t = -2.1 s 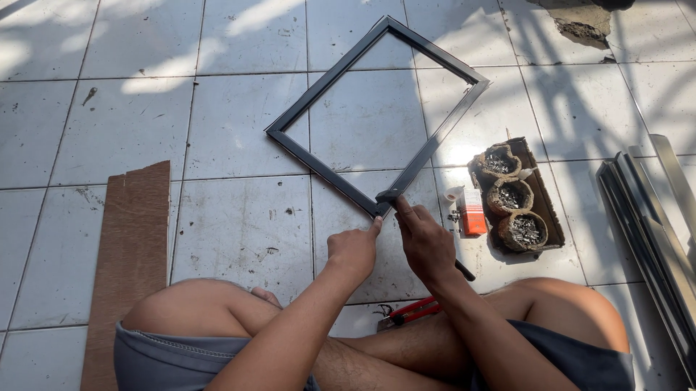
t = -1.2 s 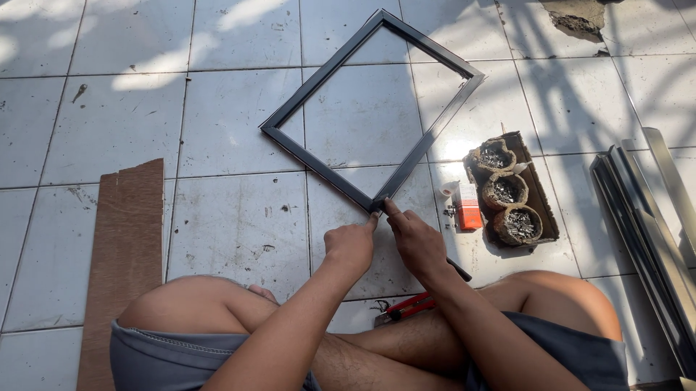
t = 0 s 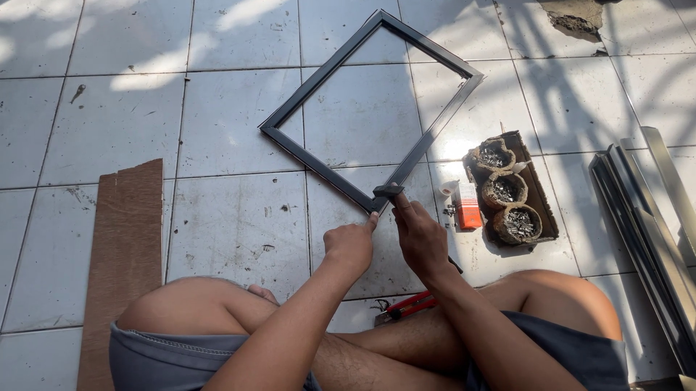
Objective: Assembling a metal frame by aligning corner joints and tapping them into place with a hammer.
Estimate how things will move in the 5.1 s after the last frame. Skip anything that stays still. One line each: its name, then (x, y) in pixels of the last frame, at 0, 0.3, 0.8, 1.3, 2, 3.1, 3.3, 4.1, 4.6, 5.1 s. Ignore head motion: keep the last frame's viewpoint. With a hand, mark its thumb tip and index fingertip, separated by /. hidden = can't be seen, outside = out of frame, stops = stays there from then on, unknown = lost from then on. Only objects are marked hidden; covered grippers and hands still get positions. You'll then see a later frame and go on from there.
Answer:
black rectangular frame: (372, 113) (372, 113) (372, 113) (372, 113) (372, 113) (376, 108) (371, 117) (379, 115) (333, 110) (319, 102)
small wooden-handled hammer: (422, 229) (421, 232) (421, 239) (421, 240) (421, 240) (415, 275) stops
left hand: (356, 243)/(371, 216) (356, 243)/(372, 217) (355, 243)/(371, 218) (354, 242)/(371, 216) (358, 242)/(371, 216) (374, 222)/(372, 189) (367, 223)/(369, 192) (294, 167)/(288, 133) (306, 150)/(327, 150) (332, 165)/(345, 175)
right hand: (398, 212)/(397, 185) (396, 213)/(394, 186) (391, 220)/(385, 197) (393, 219)/(387, 196) (393, 218)/(387, 196) (393, 214)/(394, 229) (394, 208)/(389, 224) (445, 157)/(413, 155) (393, 187)/(379, 178) (382, 203)/(375, 200)

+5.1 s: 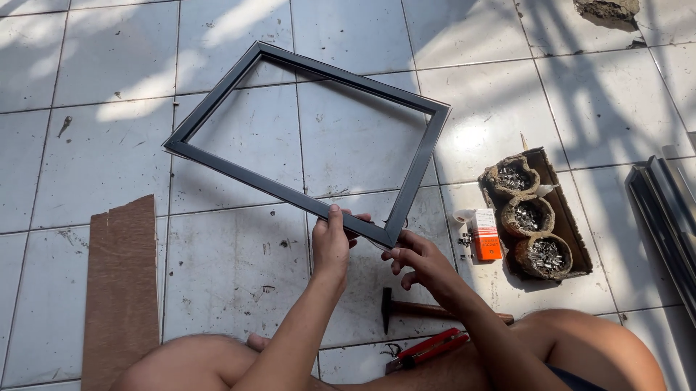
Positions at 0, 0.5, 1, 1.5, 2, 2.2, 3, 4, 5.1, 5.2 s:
black rectangular frame: (313, 139) (308, 140) (320, 138) (323, 137) (328, 139) (327, 142) (333, 138) stops
left hand: (332, 207)/(348, 212) (323, 203)/(339, 214) (329, 214)/(327, 215) (334, 217)/(331, 217) (364, 245)/(367, 257) (367, 253)/(364, 259) (370, 287)/(381, 263) (370, 280)/(383, 250) stops
right hand: (391, 249)/(384, 238) (350, 296)/(354, 256) (413, 223)/(420, 212) (392, 227)/(381, 258) (442, 245)/(447, 250) (488, 260)/(484, 254) (434, 265)/(436, 256) (388, 239)/(385, 234) stops

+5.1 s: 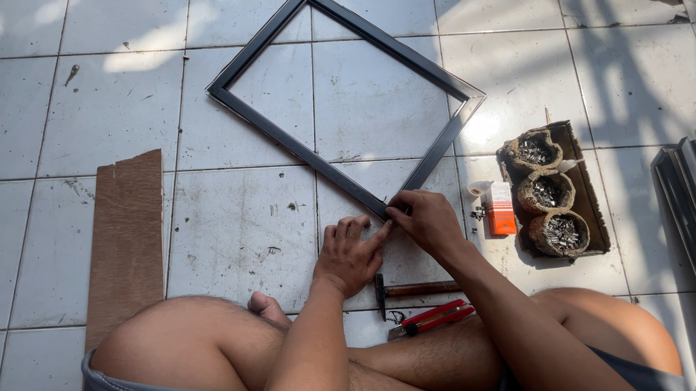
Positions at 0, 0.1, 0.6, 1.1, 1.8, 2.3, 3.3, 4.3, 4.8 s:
small wooden-handled hammer: (425, 289) (425, 289) (425, 289) (425, 289) (425, 289) (425, 289) (461, 251) (444, 244) (441, 246)
right hand: (392, 211)/(390, 207) (395, 209)/(393, 205) (399, 211)/(396, 207) (393, 212)/(385, 208) (396, 212)/(395, 208) (396, 213)/(393, 208) (427, 264)/(428, 250) (418, 231)/(410, 197) (416, 231)/(406, 199)

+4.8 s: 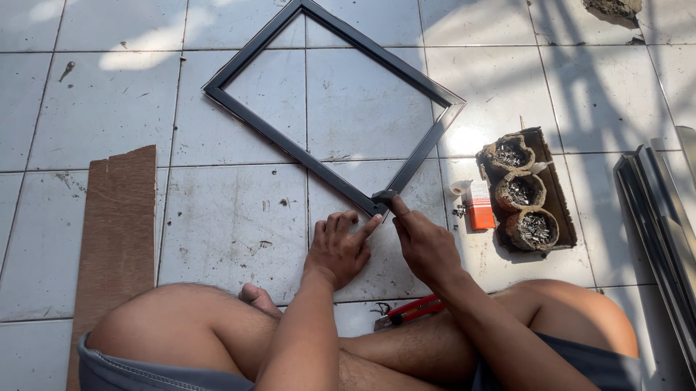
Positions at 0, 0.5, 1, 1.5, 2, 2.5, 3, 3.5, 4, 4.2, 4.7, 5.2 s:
small wooden-handled hammer: (422, 239) (425, 243) (426, 234) (422, 244) (426, 235) (421, 242) (421, 243) (422, 241) (435, 264) (420, 280) (414, 287) (414, 287)
left hand: (363, 244)/(379, 219) (362, 244)/(379, 218) (362, 244)/(377, 218) (362, 243)/(378, 218) (362, 243)/(377, 217) (363, 243)/(377, 217) (362, 243)/(377, 216) (361, 244)/(376, 215) (362, 244)/(376, 213) (361, 244)/(377, 215) (362, 245)/(370, 212) (360, 244)/(371, 208)
right hand: (399, 221)/(390, 192) (398, 225)/(387, 199) (402, 215)/(399, 182) (397, 224)/(390, 197) (399, 218)/(396, 186) (396, 222)/(387, 198) (396, 223)/(387, 199) (397, 220)/(389, 198) (411, 273)/(404, 269) (395, 289)/(391, 278) (413, 241)/(417, 232) (389, 208)/(387, 203)

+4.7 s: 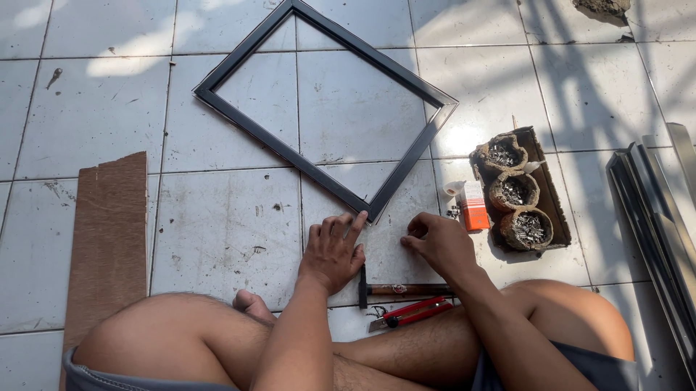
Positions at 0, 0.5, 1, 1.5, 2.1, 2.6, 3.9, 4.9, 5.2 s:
small wooden-handled hammer: (411, 289) (411, 289) (411, 289) (411, 289) (411, 289) (411, 289) (411, 289) (421, 237) (421, 235)
right hand: (409, 242)/(412, 233) (384, 210)/(382, 204) (379, 215)/(375, 211) (378, 215)/(374, 209) (379, 212)/(377, 206) (379, 214)/(379, 212) (375, 260)/(378, 250) (391, 217)/(389, 201) (389, 219)/(379, 196)

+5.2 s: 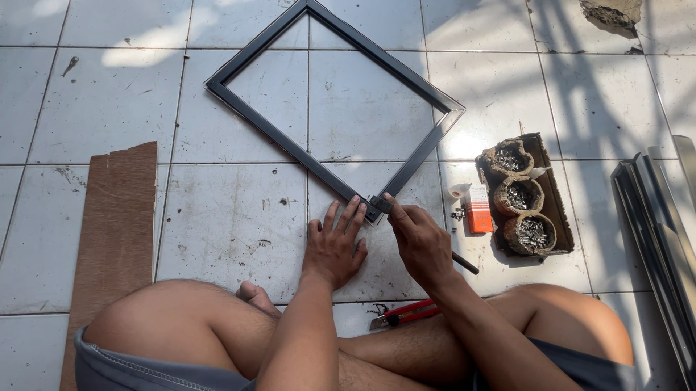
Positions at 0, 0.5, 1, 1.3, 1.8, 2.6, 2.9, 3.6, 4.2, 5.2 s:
black rectangular frame: (335, 106) (335, 106) (335, 106) (335, 106) (335, 106) (335, 106) (335, 106) (338, 108) (349, 88) (282, 57)
small wooden-handled hammer: (424, 236) (421, 247) (424, 238) (423, 242) (422, 247) (423, 248) (422, 244) (431, 260) (435, 280) (429, 306)
left hand: (361, 241)/(365, 206) (361, 240)/(364, 206) (361, 240)/(365, 206) (360, 241)/(364, 206) (360, 241)/(364, 206) (360, 242)/(364, 206) (361, 242)/(364, 206) (366, 225)/(362, 212) (415, 173)/(399, 154) (315, 183)/(317, 137)
right hand: (394, 218)/(385, 194) (392, 224)/(383, 199) (393, 215)/(389, 188) (392, 219)/(386, 191) (391, 224)/(384, 198) (389, 224)/(384, 202) (390, 222)/(385, 195) (398, 258)/(401, 248) (389, 254)/(387, 250) (382, 209)/(358, 225)

